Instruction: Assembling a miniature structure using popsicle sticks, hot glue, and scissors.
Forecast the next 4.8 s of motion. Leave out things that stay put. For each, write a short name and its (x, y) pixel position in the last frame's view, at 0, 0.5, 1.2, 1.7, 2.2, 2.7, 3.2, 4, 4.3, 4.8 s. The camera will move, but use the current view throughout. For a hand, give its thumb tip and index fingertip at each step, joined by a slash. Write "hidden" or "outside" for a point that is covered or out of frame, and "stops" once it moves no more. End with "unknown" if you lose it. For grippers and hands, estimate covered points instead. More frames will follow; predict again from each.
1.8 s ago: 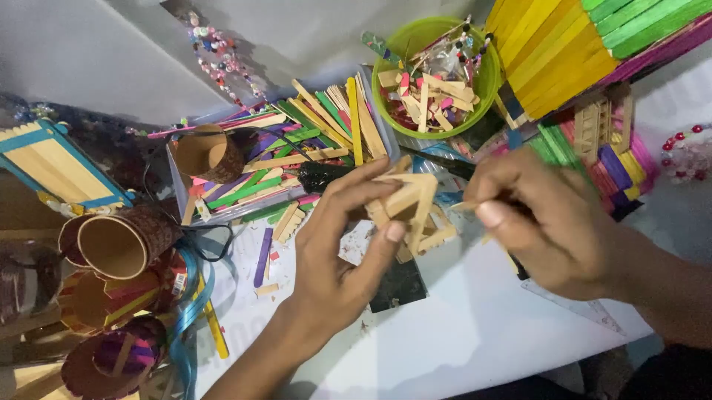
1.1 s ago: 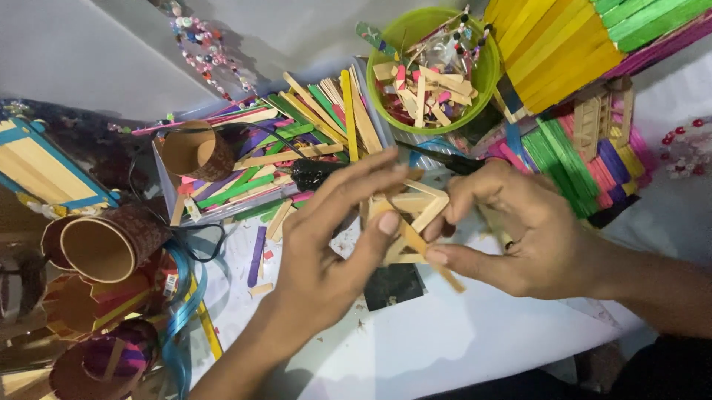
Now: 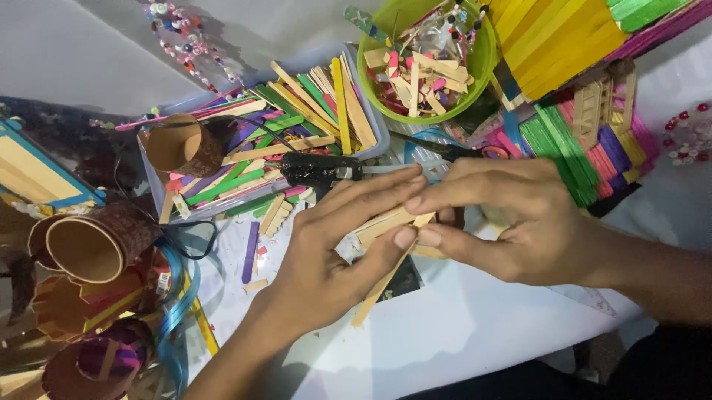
left hand: (412, 235)/(421, 188) (410, 238)/(421, 188) (414, 246)/(420, 182) (414, 247)/(420, 187) (408, 243)/(424, 193) (405, 240)/(424, 193) (402, 241)/(421, 193) (407, 246)/(426, 199) stops
right hand: (425, 232)/(415, 201) (421, 231)/(427, 206) (425, 232)/(424, 204) (423, 234)/(425, 210) (447, 215)/(431, 201) (441, 225)/(433, 214) (446, 223)/(431, 206) (445, 223)/(428, 210) stops

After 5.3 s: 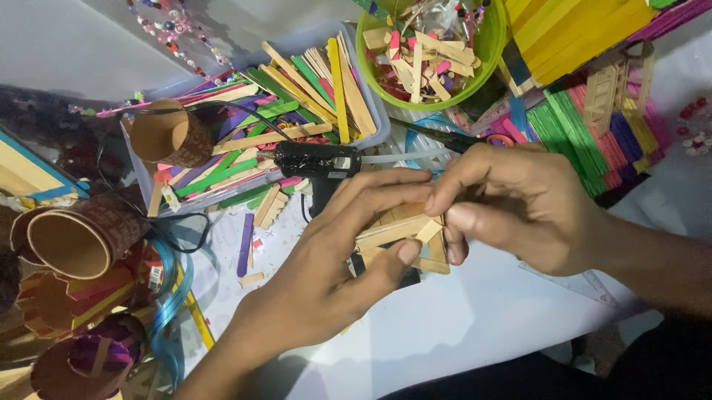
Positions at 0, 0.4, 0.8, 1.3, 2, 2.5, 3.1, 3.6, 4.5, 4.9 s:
small popsicle-stick structure: (405, 234) (407, 234) (406, 231) (406, 230) (406, 230) (405, 235) (341, 234) (347, 227) (355, 228) (368, 229)
plain wooden popsicle stick: (394, 272) (394, 271) (394, 271) (391, 272) (391, 273) (394, 274) (344, 261) (344, 260) (348, 263) (361, 267)
black pencil: hidden hidden hidden hidden hidden hidden (571, 239) (571, 239) (503, 226) (568, 170)
left hand: (413, 249)/(430, 196) (414, 247)/(429, 193) (419, 248)/(430, 193) (415, 243)/(431, 190) (414, 242)/(431, 189) (413, 246)/(431, 194) (351, 248)/(364, 182) (357, 241)/(371, 173) (363, 236)/(382, 172) (377, 236)/(397, 177)
right hand: (450, 215)/(429, 209) (445, 227)/(432, 209) (444, 224)/(432, 207) (444, 223)/(429, 203) (446, 222)/(438, 206) (459, 210)/(432, 205) (468, 193)/(463, 170) (512, 134)/(528, 147) (527, 170)/(494, 161) (541, 193)/(497, 183)

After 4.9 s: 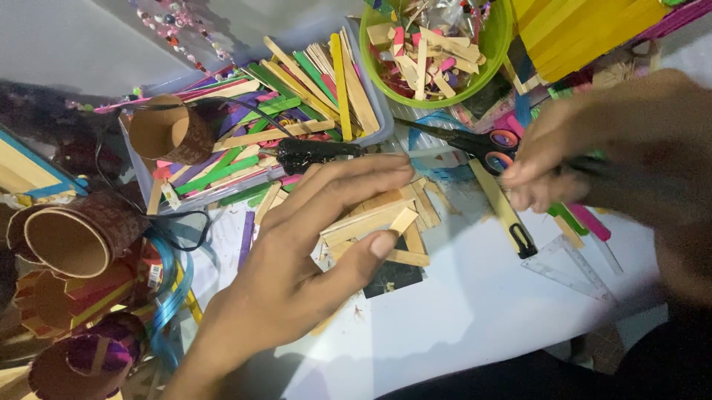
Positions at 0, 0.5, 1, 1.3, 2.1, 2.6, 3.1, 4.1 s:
small popsicle-stick structure: (376, 228) (405, 234) (410, 239) (411, 239) (412, 239) (411, 237) (412, 238) (391, 252)
plain wooden popsicle stick: (368, 267) (396, 270) (401, 277) (402, 278) (403, 276) (401, 276) (402, 276) (381, 301)
black pencil: (595, 169) (594, 216) (587, 243) (582, 248) (582, 246) (581, 245) (584, 244) (536, 281)
left hand: (386, 235)/(405, 175) (419, 245)/(434, 190) (425, 252)/(441, 196) (427, 253)/(440, 197) (429, 253)/(441, 198) (429, 253)/(440, 196) (428, 254)/(439, 198) (415, 272)/(425, 219)
right hand: (551, 193)/(505, 181) (478, 243)/(468, 241) (463, 266)/(456, 251) (456, 265)/(455, 248) (458, 262)/(456, 249) (455, 261)/(454, 248) (460, 259)/(452, 246) (460, 252)/(433, 241)

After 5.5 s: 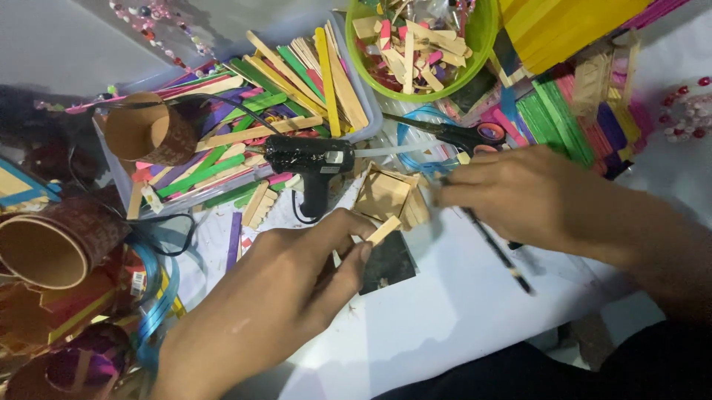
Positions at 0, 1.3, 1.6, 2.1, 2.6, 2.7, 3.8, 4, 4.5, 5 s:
plain wooden popsicle stick: (376, 238) (328, 215) (365, 279) (395, 290) (434, 305) (421, 270) (384, 184) (409, 196) (397, 211) (403, 219)
black pencil: (487, 237) (517, 259) stops
clear plastic set square: hidden hidden hidden hidden hidden hidden (473, 216) (449, 210) (455, 205) (447, 220)
left hand: (361, 258)/(364, 246) (306, 238)/(322, 213) (412, 307)/(405, 297) (461, 382)/(485, 360) (475, 356)/(452, 302) (422, 301)/(430, 279) (374, 209)/(382, 184) (382, 213)/(405, 189) (410, 238)/(422, 196) (411, 222)/(420, 207)
right hand: (496, 189)/(432, 208) (455, 180)/(454, 161) (442, 197)/(435, 166) (462, 205)/(459, 162) (443, 246)/(448, 216) (445, 246)/(445, 217) (474, 201)/(447, 138) (471, 207)/(525, 156) (450, 201)/(451, 170) (444, 229)/(439, 175)

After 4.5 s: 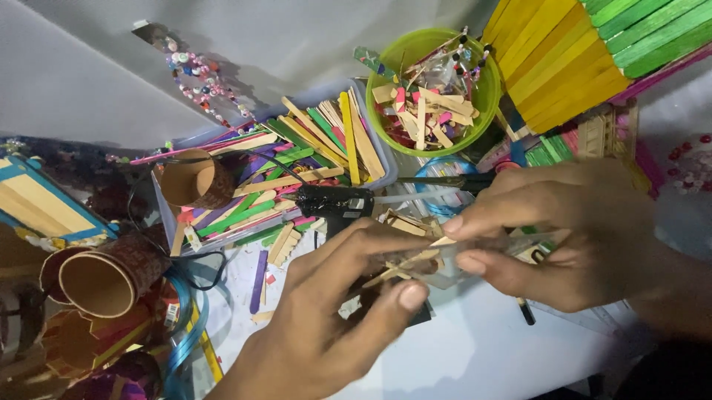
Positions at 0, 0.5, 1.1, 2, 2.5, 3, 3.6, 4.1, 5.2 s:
plain wooden popsicle stick: (407, 262) (413, 269) (418, 274) (419, 277) (418, 277) (418, 275) (417, 272) (416, 271) (396, 267)
clear plastic set square: (458, 259) (453, 271) (457, 274) (457, 277) (456, 277) (456, 276) (455, 274) (454, 274) (448, 265)
left hand: (417, 290)/(429, 251) (419, 274)/(428, 259) (427, 278)/(433, 266) (424, 283)/(435, 260) (423, 284)/(434, 261) (420, 283)/(433, 258) (421, 279)/(429, 259) (421, 280)/(425, 259) (400, 275)/(408, 257)
right hand: (456, 253)/(455, 226) (452, 277)/(445, 230) (457, 272)/(453, 248) (456, 281)/(459, 250) (461, 283)/(454, 250) (461, 286)/(456, 247) (454, 277)/(456, 248) (454, 277)/(455, 248) (538, 267)/(514, 195)

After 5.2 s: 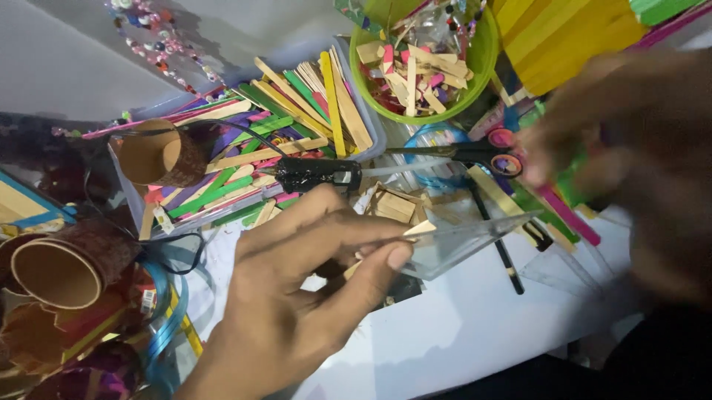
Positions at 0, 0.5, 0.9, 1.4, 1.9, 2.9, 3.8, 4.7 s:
plain wooden popsicle stick: (392, 247) (367, 247) (373, 237) (393, 231) (398, 230) (401, 235) (406, 233) (395, 233)
black pencil: (493, 233) (514, 256) (524, 240) (556, 191) (567, 212) (564, 219) (573, 216) (562, 224)
clear plastic set square: (451, 242) (432, 238) (432, 233) (434, 236) (436, 234) (437, 237) (439, 236) (438, 228)
left hand: (397, 255)/(405, 235) (373, 254)/(379, 226) (379, 243)/(387, 225) (398, 237)/(408, 223) (405, 234)/(415, 217) (410, 238)/(423, 220) (407, 240)/(423, 224) (398, 235)/(404, 217)
right hand: (542, 241)/(520, 163) (492, 220)/(511, 218) unknown

